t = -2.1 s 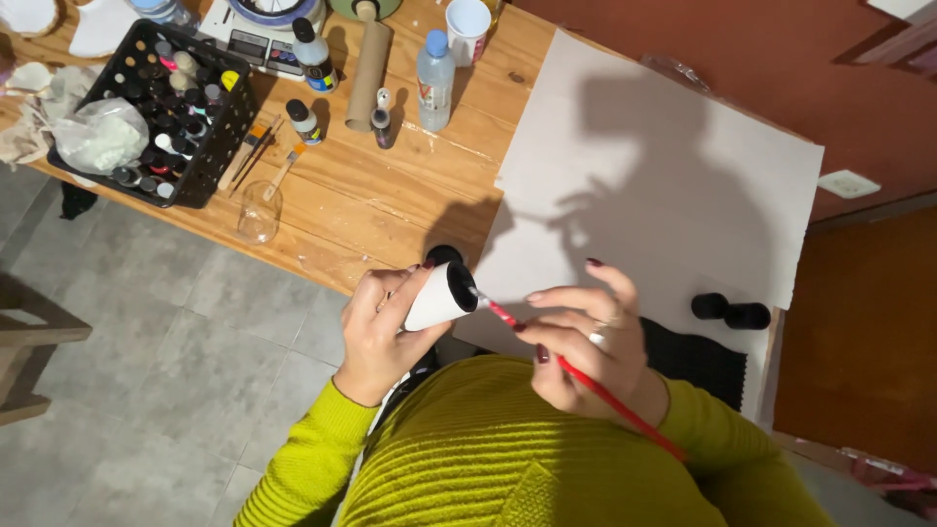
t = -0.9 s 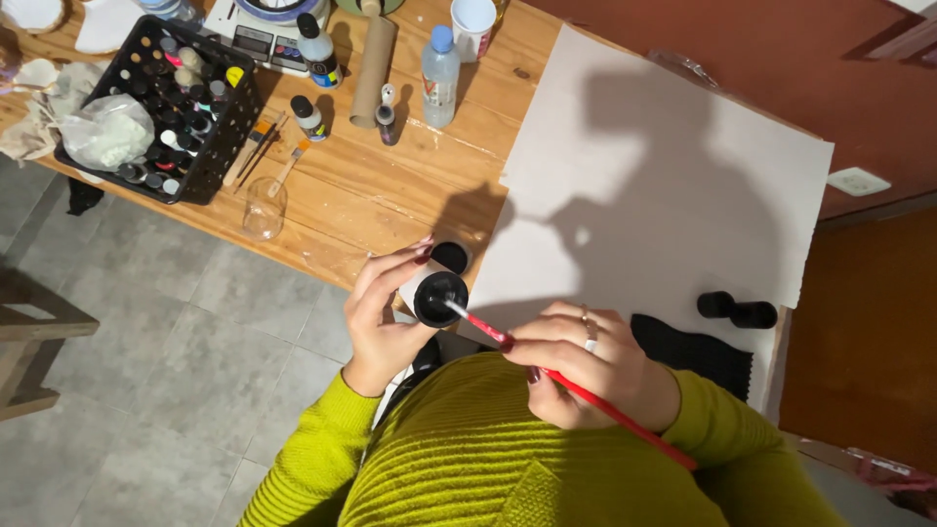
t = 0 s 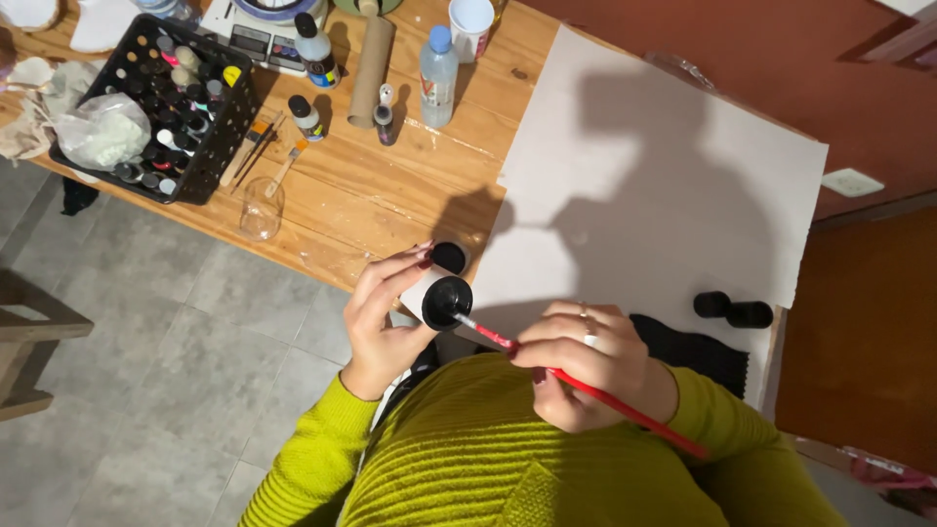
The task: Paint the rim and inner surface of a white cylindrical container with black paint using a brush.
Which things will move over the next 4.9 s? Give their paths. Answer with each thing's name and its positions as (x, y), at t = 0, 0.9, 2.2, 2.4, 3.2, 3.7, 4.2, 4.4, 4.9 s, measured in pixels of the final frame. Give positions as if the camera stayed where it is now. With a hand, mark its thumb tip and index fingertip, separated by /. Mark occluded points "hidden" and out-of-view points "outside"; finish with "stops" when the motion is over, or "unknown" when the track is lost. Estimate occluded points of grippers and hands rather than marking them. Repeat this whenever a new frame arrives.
white cylindrical container with black paint: (438, 299) (442, 295) (449, 308) (453, 312) (443, 328) stops
long red paintbrush: (577, 384) (575, 371) (650, 324) (629, 341) (634, 390) (616, 407) (597, 410) (607, 415) (617, 396)
left hand: (455, 299)/(425, 267) (448, 301)/(424, 271) (452, 349)/(445, 284) (452, 353)/(450, 286) (431, 361)/(455, 302) (407, 351)/(462, 316) (401, 342)/(462, 320) (403, 343)/(464, 321) (410, 348)/(457, 318)
right hand: (543, 368)/(523, 352) (546, 350)/(529, 335) (597, 303)/(592, 299) (569, 326)/(552, 316) (562, 351)/(549, 337) (561, 363)/(540, 356) (547, 367)/(530, 358) (551, 374)/(534, 359) (555, 355)/(547, 340)

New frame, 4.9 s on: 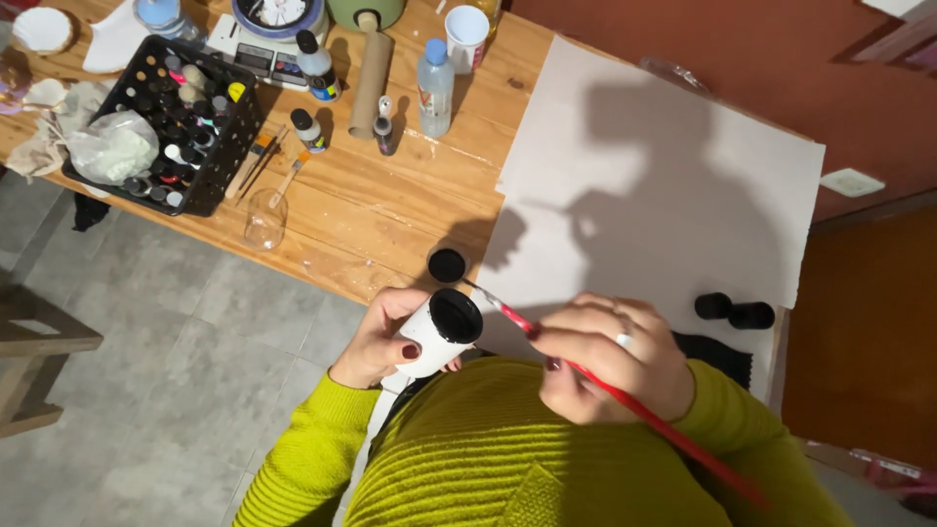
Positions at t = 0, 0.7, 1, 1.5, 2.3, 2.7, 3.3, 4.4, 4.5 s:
white cylindrical container with black paint: (438, 332) (428, 335) (429, 328) (428, 323) (418, 287) (376, 292) (381, 297) (420, 273) (425, 276)
long red paintbrush: (615, 394) (623, 398) (637, 375) (623, 347) (678, 289) (495, 258) (480, 264) (599, 255) (588, 270)
left hand: (410, 351)/(457, 322) (400, 343)/(447, 320) (407, 342)/(446, 318) (431, 349)/(438, 304) (407, 295)/(435, 275) (380, 315)/(388, 281) (371, 315)/(365, 292) (418, 309)/(387, 265) (420, 311)/(392, 266)
right hand: (553, 355)/(544, 340) (583, 364)/(554, 361) (580, 370)/(560, 361) (584, 330)/(556, 322) (655, 278)/(630, 284) (486, 262)/(480, 257) (474, 273)/(473, 271) (540, 257)/(555, 255) (525, 268)/(543, 264)

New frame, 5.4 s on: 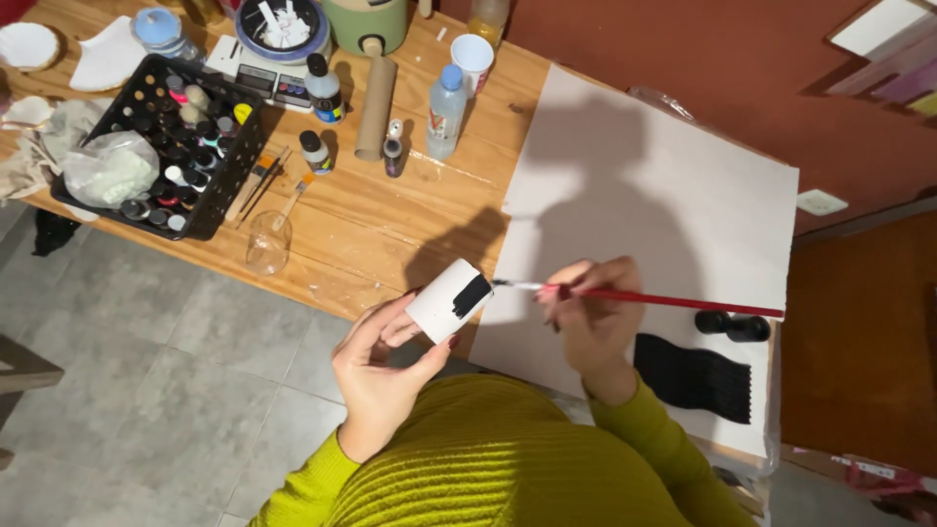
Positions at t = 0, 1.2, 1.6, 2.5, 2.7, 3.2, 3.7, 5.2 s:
long red paintbrush: (637, 297) (560, 427) (589, 415) (632, 325) (643, 313) (672, 303) (657, 291) (605, 417)
left hand: (445, 340)/(413, 291) (449, 327)/(405, 292) (445, 324)/(403, 290) (449, 335)/(408, 301) (450, 337)/(408, 307) (450, 343)/(406, 310) (450, 344)/(406, 312) (445, 333)/(413, 308)
right hand: (562, 298)/(580, 292) (486, 372)/(505, 372) (492, 378)/(510, 379) (571, 305)/(592, 299) (555, 318)/(577, 306) (598, 282)/(619, 280) (578, 292)/(602, 284) (512, 361)/(527, 367)

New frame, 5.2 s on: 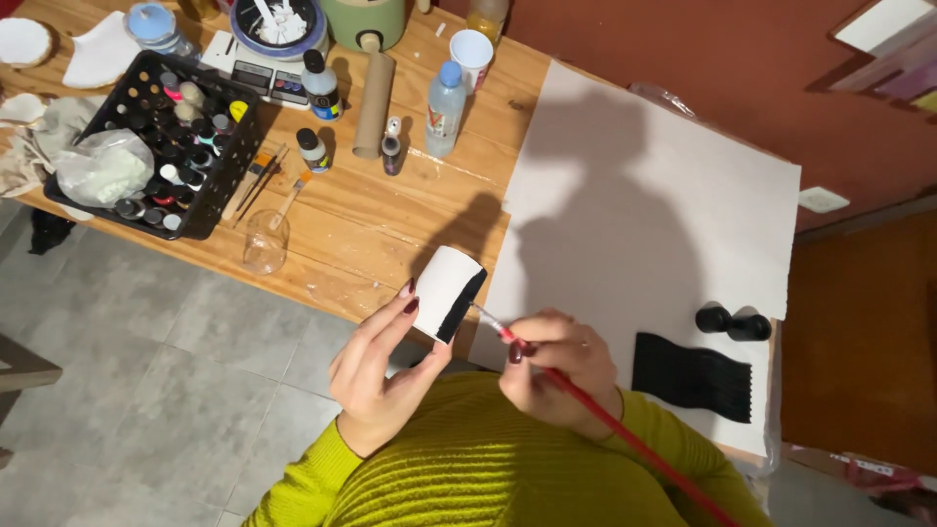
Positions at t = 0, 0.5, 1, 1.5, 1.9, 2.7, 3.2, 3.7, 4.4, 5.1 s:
long red paintbrush: (603, 416) (587, 410) (672, 270) (649, 291) (679, 280) (655, 299) (639, 379) (639, 392) (646, 387) (656, 401)
right hand: (510, 359)/(525, 366) (488, 397)/(508, 400) (572, 272)/(594, 268) (560, 294)/(583, 284) (579, 275)/(602, 271) (566, 302)/(593, 293) (564, 318)/(560, 323) (567, 336)/(544, 329) (565, 329)/(543, 321) (568, 347)/(549, 341)

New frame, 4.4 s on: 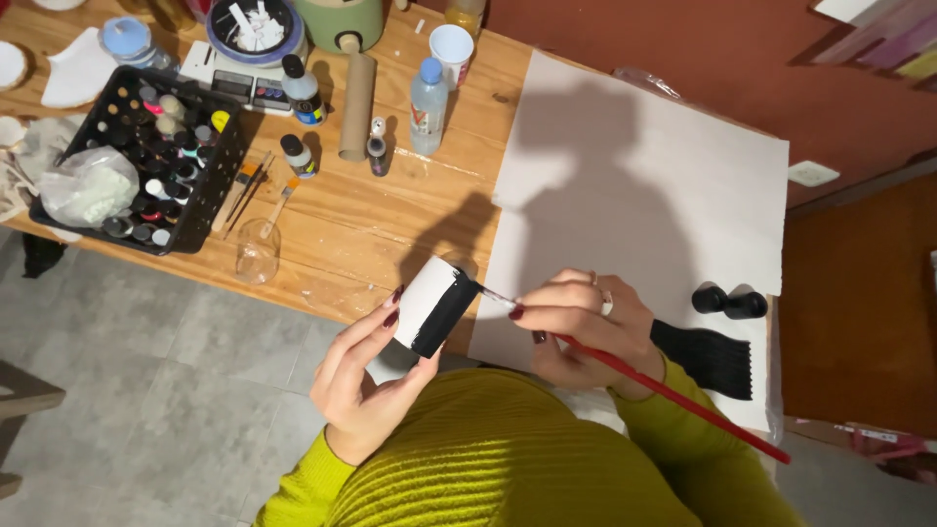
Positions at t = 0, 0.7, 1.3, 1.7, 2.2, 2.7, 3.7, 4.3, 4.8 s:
long red paintbrush: (630, 372) (641, 385) (649, 379) (648, 377) (638, 386) (640, 380) (640, 386) (642, 384) (635, 351)
left hand: (431, 342)/(389, 323) (430, 345)/(385, 323) (432, 343)/(393, 323) (433, 345)/(392, 324) (435, 346)/(387, 321) (436, 347)/(388, 321) (431, 350)/(408, 335) (434, 350)/(410, 337) (436, 352)/(400, 333)
right hand: (548, 319)/(524, 312) (553, 336)/(532, 332) (547, 320)/(534, 321) (551, 325)/(535, 320) (553, 332)/(535, 327) (558, 327)/(543, 323) (549, 328)/(535, 330) (548, 331)/(532, 330) (533, 340)/(535, 336)

